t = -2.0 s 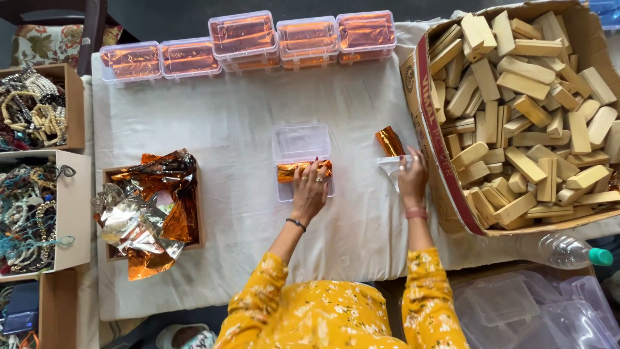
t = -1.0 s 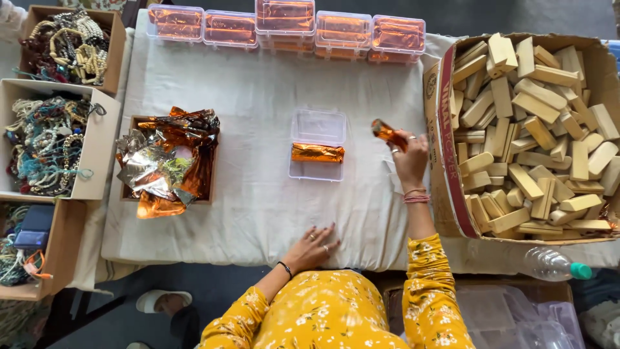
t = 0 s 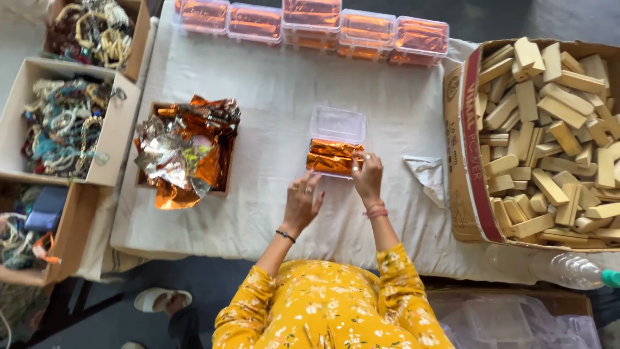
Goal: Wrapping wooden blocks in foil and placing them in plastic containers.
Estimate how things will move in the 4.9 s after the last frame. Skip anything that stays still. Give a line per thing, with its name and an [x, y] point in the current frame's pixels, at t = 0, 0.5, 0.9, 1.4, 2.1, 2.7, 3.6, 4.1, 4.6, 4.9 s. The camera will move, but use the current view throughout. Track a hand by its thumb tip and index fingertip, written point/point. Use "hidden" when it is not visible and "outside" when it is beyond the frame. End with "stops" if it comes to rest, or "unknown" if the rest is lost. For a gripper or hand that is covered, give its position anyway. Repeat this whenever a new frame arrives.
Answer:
clear plastic container with hinged lid: [336, 147] [333, 149] [333, 151] [334, 159] [338, 170] [321, 176] outside outside outside outside
orange foil-wrapped block: [336, 149] [336, 149] [336, 149] [337, 153] [341, 163] [324, 169] outside outside outside outside
orange foil-wrapped block: [333, 165] [333, 160] [334, 157] [333, 160] [338, 177] [317, 181] outside outside outside [278, 7]
left hand: [324, 196]/[322, 177] [320, 176]/[313, 163] [324, 176]/[320, 155] [307, 181]/[290, 167] [322, 181]/[308, 167] [319, 193]/[313, 191] [228, 46]/[211, 58] [244, 46]/[233, 51] [247, 48]/[247, 53] [297, 115]/[277, 103]
right hand: [349, 161]/[350, 154] [353, 173]/[357, 164] [372, 136]/[368, 137] [356, 187]/[355, 175] [344, 199]/[359, 176] [349, 215]/[357, 198] [356, 214]/[366, 197] [358, 217]/[367, 200] stops

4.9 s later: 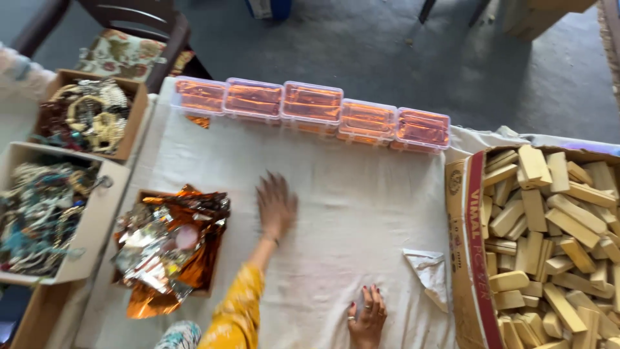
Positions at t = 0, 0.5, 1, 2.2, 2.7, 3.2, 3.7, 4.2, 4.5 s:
small white cloth: [428, 274] [428, 274] [428, 274] [428, 274] [398, 256] [392, 264] stops
light wooden block: hidden hidden hidden hidden hidden hidden [493, 239] [527, 235] [510, 234]
left hand: [289, 190]/[268, 176] [305, 309]/[305, 285] outside [281, 329]/[281, 307] [296, 324]/[298, 306] [298, 320]/[299, 303] stops
right hand: [354, 305]/[365, 288] [360, 313]/[372, 297] [361, 328]/[369, 309] [376, 340]/[381, 328] [401, 274]/[400, 267] [475, 223]/[482, 211] [486, 240]/[491, 236] [503, 226]/[530, 236] [499, 231]/[511, 231]

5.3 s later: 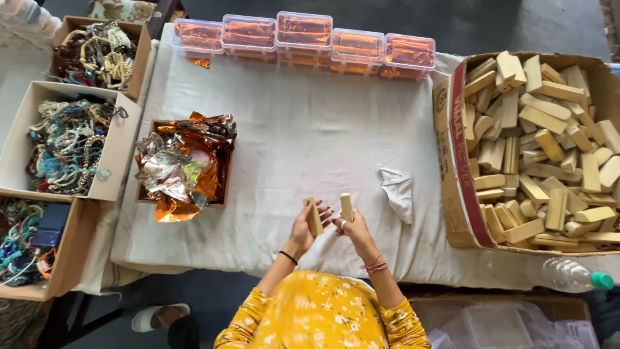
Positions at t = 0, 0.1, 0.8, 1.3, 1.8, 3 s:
small white cloth: [397, 191] [397, 191] [397, 191] [362, 189] [299, 180] [322, 125]
light wooden block: [347, 207] [351, 207] [345, 198] [356, 191] stops
light wooden block: [313, 216] [310, 212] [322, 207] [319, 196] [313, 164] hidden
left hand: [308, 202]/[320, 200] [302, 199]/[316, 197] [316, 200]/[321, 197] [314, 189]/[320, 182] [288, 160]/[312, 151] [318, 128]/[334, 121]
right hand: [336, 220]/[335, 217] [336, 217]/[340, 211] [349, 204]/[352, 196] [368, 199]/[366, 190] [305, 197]/[305, 173] [338, 148]/[341, 122]

